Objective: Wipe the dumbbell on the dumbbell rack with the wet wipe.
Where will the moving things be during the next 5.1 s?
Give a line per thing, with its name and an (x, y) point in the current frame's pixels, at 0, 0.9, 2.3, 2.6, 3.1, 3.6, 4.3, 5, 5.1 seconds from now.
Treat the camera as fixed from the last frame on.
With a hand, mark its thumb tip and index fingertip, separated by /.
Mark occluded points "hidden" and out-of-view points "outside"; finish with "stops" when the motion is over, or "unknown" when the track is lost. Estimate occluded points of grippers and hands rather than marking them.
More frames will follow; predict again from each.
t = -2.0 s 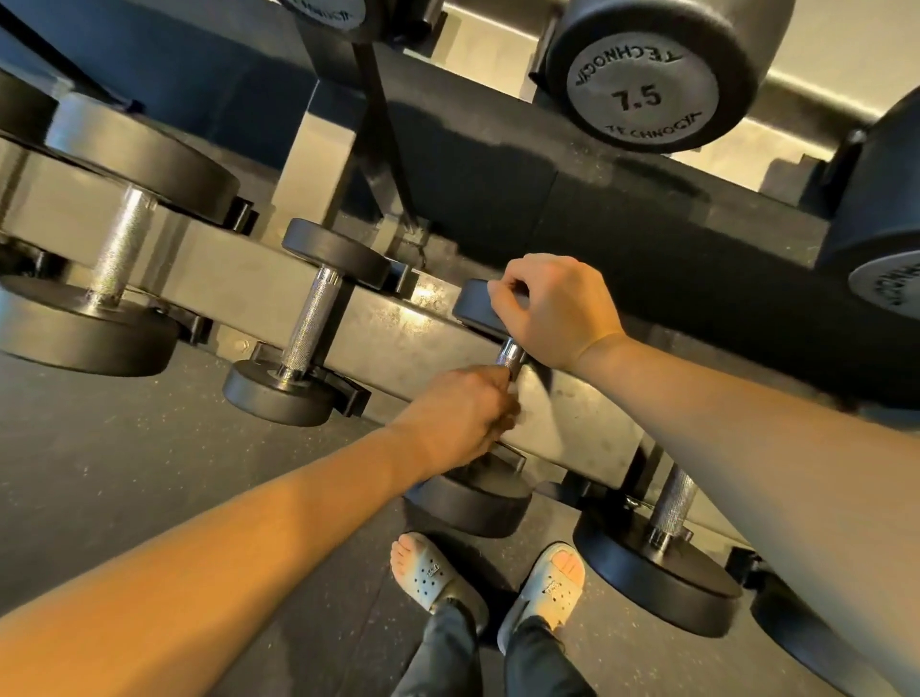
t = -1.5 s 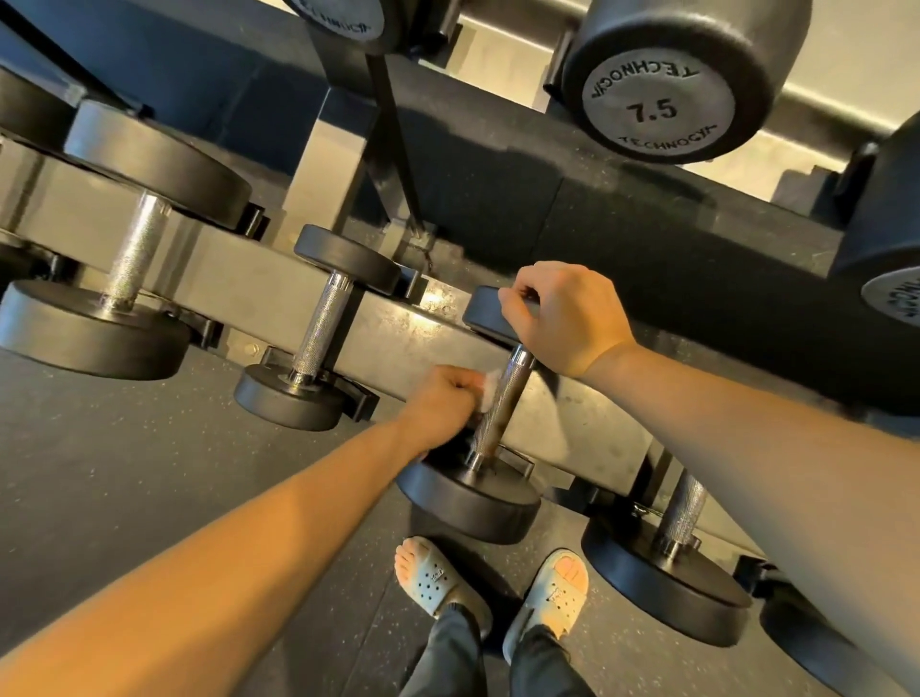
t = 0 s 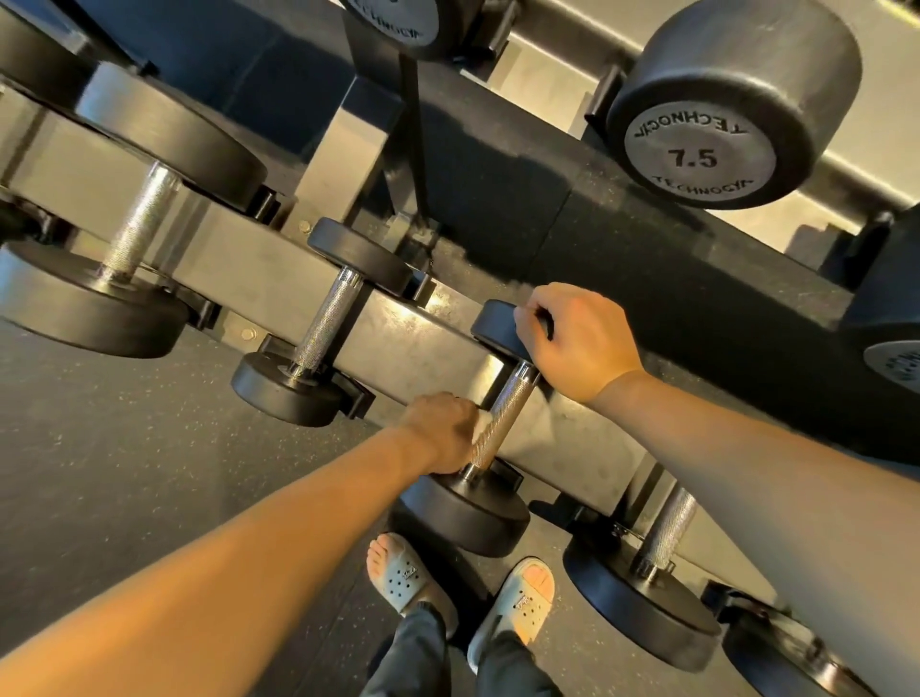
small white wet wipe: (482, 423) (377, 388) (304, 360) (294, 358) (280, 358) hidden hidden (322, 380) (352, 369)
left hand: (467, 436)/(468, 422) (369, 410)/(387, 402) (234, 370)/(252, 351) stops
right hand: (518, 306)/(531, 332) (381, 396)/(363, 377) (306, 382)/(299, 374) (282, 359)/(307, 357) (281, 358)/(303, 359) (298, 376)/(299, 384) (309, 372)/(304, 376) (324, 387)/(324, 389) (340, 361)/(345, 384)

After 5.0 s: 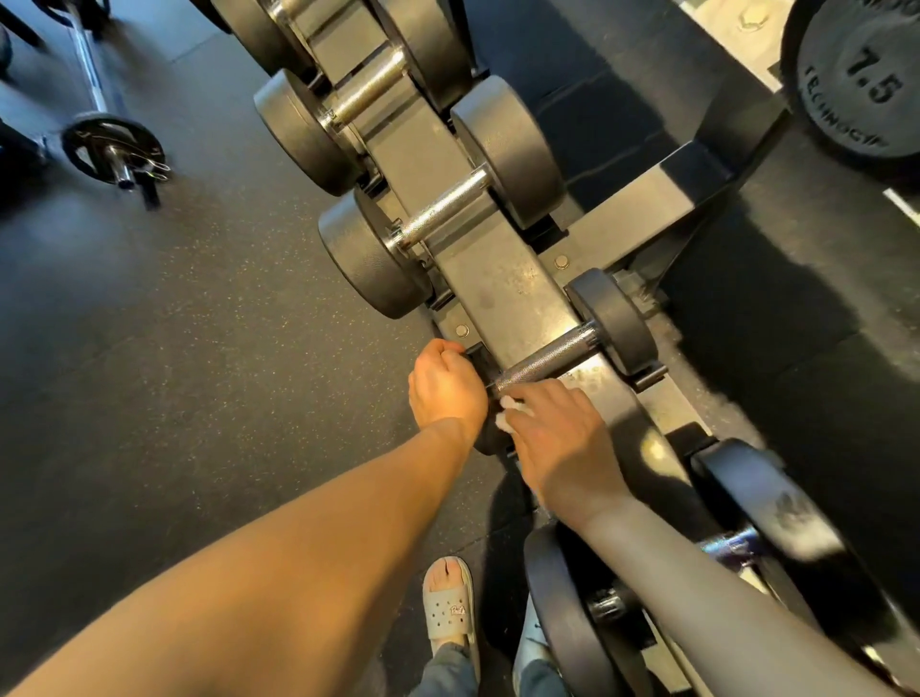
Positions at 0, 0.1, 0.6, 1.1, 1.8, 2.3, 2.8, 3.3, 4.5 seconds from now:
small white wet wipe: (510, 414) (542, 420) (508, 404) (512, 385) (511, 380) (508, 382) (490, 364) (490, 368) (584, 335)
left hand: (444, 357)/(468, 350) (445, 356)/(468, 347) (442, 358)/(465, 349) (441, 356)/(464, 350) (442, 357)/(463, 349) (446, 350)/(467, 349) (443, 355)/(464, 352) (450, 356)/(465, 357) (587, 325)/(586, 320)
right hand: (509, 423)/(507, 422) (535, 406)/(529, 430) (514, 408)/(504, 422) (526, 376)/(518, 392) (515, 379)/(515, 393) (512, 379)/(517, 392) (503, 358)/(503, 357) (506, 356)/(504, 351) (624, 245)/(606, 255)

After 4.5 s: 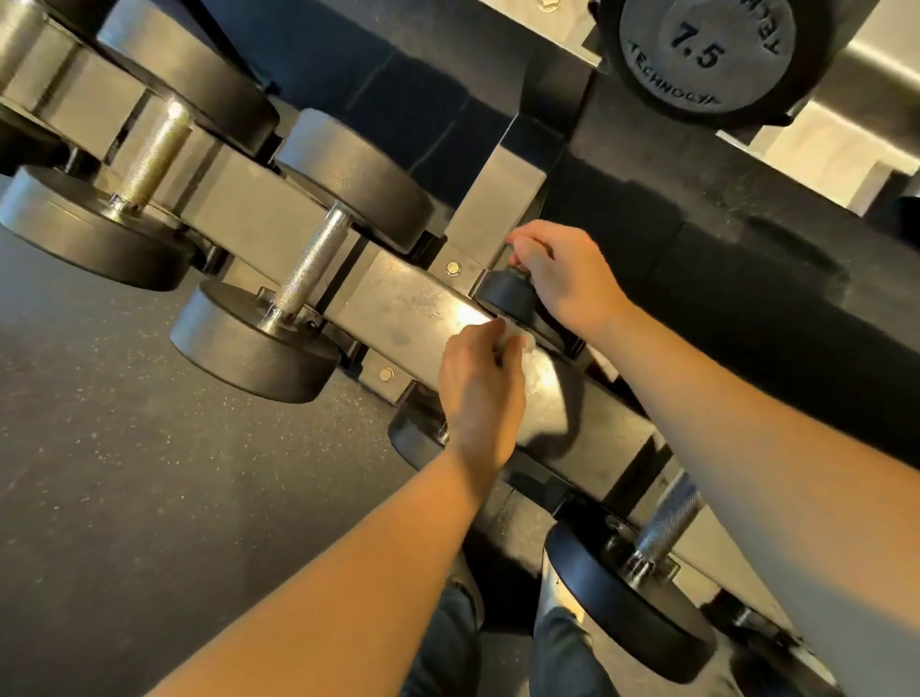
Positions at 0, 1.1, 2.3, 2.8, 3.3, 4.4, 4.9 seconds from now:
small white wet wipe: (515, 339) (504, 330) (521, 345) (495, 325) (527, 353) (494, 336) (468, 346)
left hand: (515, 330)/(509, 323) (513, 327)/(509, 354) (524, 347)/(517, 351) (490, 337)/(493, 342) (497, 326)/(514, 349) (492, 332)/(499, 363) (468, 360)/(465, 371)
right hand: (516, 242)/(501, 255) (510, 254)/(500, 284) (513, 249)/(502, 278) (511, 252)/(503, 280) stops

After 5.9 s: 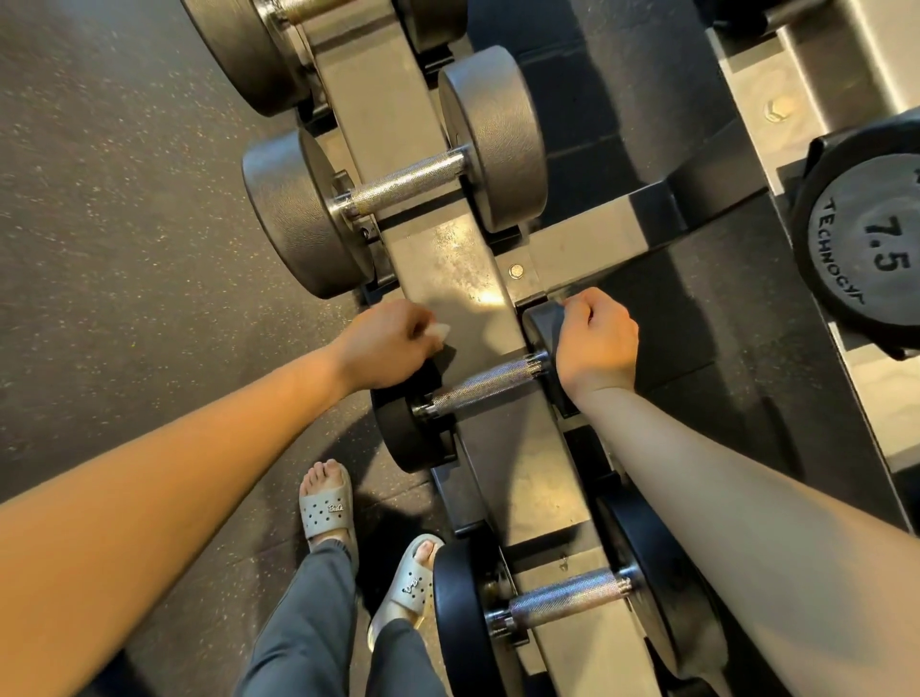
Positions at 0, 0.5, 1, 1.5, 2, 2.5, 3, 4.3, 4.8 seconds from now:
small white wet wipe: (436, 333) (447, 345) (458, 356) (469, 368) (417, 287) (343, 281) (377, 221) (343, 192) (369, 229)
left hand: (442, 334)/(426, 352) (518, 352)/(526, 378) (523, 360)/(526, 385) (467, 358)/(443, 372) (427, 301)/(415, 293) (336, 264)/(319, 262) (251, 159)/(255, 149) (261, 133)/(283, 134) (262, 130)/(282, 137)
right hand: (579, 297)/(563, 323) (579, 298)/(565, 325) (579, 296)/(562, 323) (581, 300)/(562, 323) (482, 278)/(469, 291) (368, 274)/(366, 265) (402, 203)/(398, 199) (339, 187)/(353, 205) (336, 199)/(365, 227)

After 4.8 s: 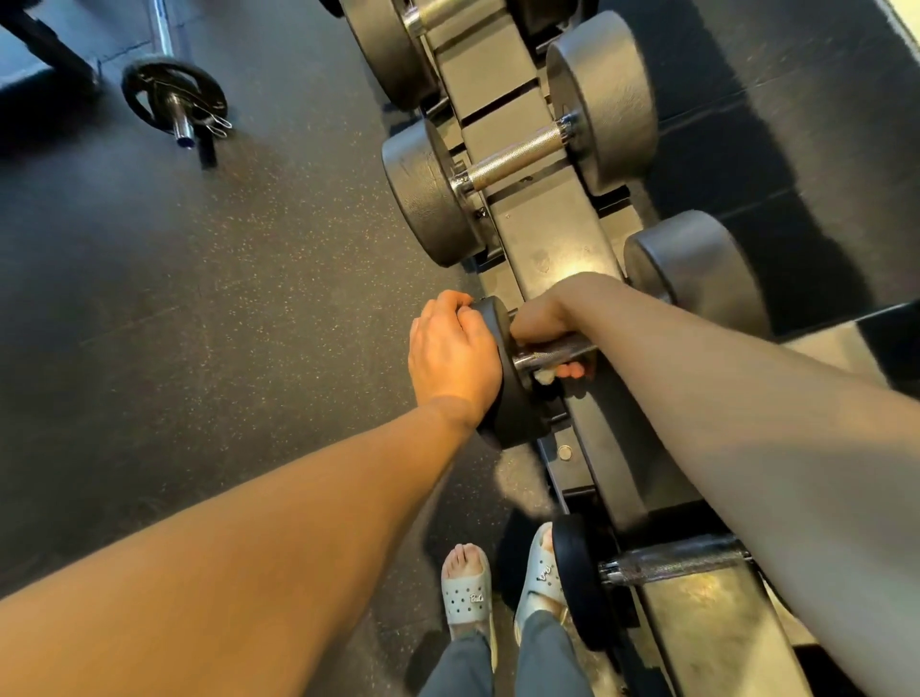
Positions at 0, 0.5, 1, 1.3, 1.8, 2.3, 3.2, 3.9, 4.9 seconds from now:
small white wet wipe: (545, 375) (533, 361) (521, 346) (560, 343) (634, 336) (648, 328) (577, 338) (538, 356) (635, 309)
left hand: (459, 306)/(471, 302) (460, 307)/(476, 308) (462, 306)/(473, 307) (461, 303)/(473, 304) (463, 302)/(474, 307) (460, 304)/(472, 304) (468, 305)/(475, 304) (467, 306)/(474, 302) (649, 304)/(653, 307)
right hand: (513, 346)/(541, 374) (525, 342)/(533, 357) (538, 362)/(532, 357) (593, 348)/(604, 354) (632, 332)/(630, 346) (639, 325)/(640, 320) (575, 326)/(573, 354) (536, 351)/(534, 381) (710, 205)/(690, 236)

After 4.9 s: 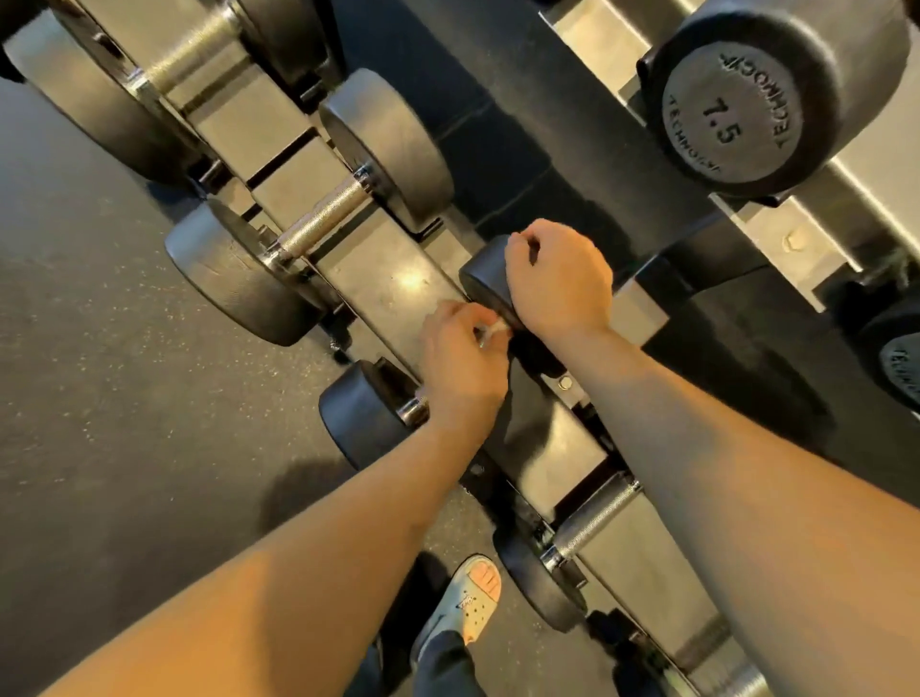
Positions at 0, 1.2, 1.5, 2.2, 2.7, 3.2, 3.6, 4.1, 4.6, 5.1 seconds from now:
small white wet wipe: (492, 332) (462, 343) (472, 341) (461, 346) (451, 370) (462, 348) (470, 332) (466, 337) (463, 342) (452, 371)
left hand: (501, 323)/(505, 327) (463, 345)/(463, 353) (479, 343)/(470, 326) (457, 347)/(467, 347) (455, 373)/(448, 362) (463, 388)/(460, 359) (462, 337)/(474, 335) (476, 335)/(494, 352) (461, 343)/(448, 367) (460, 383)/(449, 361)

